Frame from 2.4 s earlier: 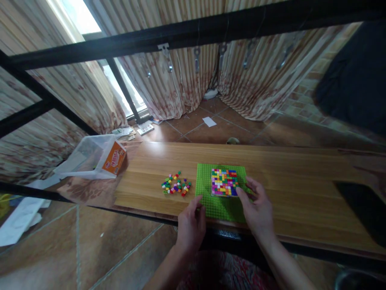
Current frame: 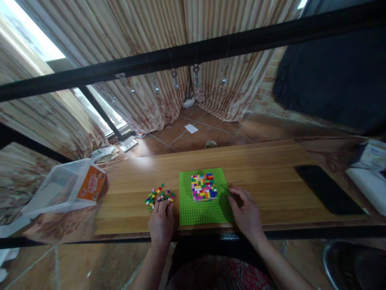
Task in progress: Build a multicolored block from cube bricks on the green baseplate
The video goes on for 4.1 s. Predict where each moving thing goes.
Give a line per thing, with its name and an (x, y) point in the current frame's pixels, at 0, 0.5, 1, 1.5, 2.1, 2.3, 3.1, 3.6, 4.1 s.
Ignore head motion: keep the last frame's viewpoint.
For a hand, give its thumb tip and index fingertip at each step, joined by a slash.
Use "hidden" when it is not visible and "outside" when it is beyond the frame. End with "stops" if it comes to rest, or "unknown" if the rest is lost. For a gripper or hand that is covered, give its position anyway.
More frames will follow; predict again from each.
small cube brick: hidden hidden (197, 200) (202, 193) (203, 194) (203, 194) (203, 194) (202, 193) hidden
left hand: (170, 204)/(171, 204) (167, 206)/(171, 207) (195, 205)/(199, 204) (201, 200)/(205, 195) (202, 199)/(205, 196) (202, 199)/(205, 197) (201, 199)/(205, 198) (201, 198)/(205, 198) (172, 213)/(171, 207)
right hand: (231, 196)/(229, 191) (230, 197)/(228, 192) (229, 197)/(227, 193) (229, 197)/(226, 193) (229, 198)/(226, 193) (229, 198)/(226, 193) (207, 192)/(214, 181) (206, 192)/(214, 179) (236, 192)/(242, 181)

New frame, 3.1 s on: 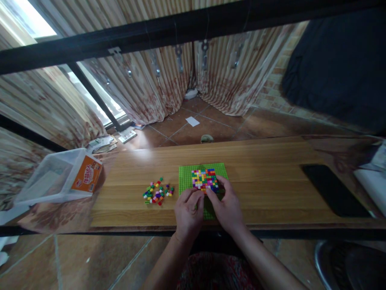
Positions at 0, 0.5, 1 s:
left hand: (202, 195)/(205, 195) (201, 195)/(205, 195) (170, 208)/(170, 202)
right hand: (209, 189)/(216, 177) (207, 189)/(216, 175) (239, 190)/(245, 178)

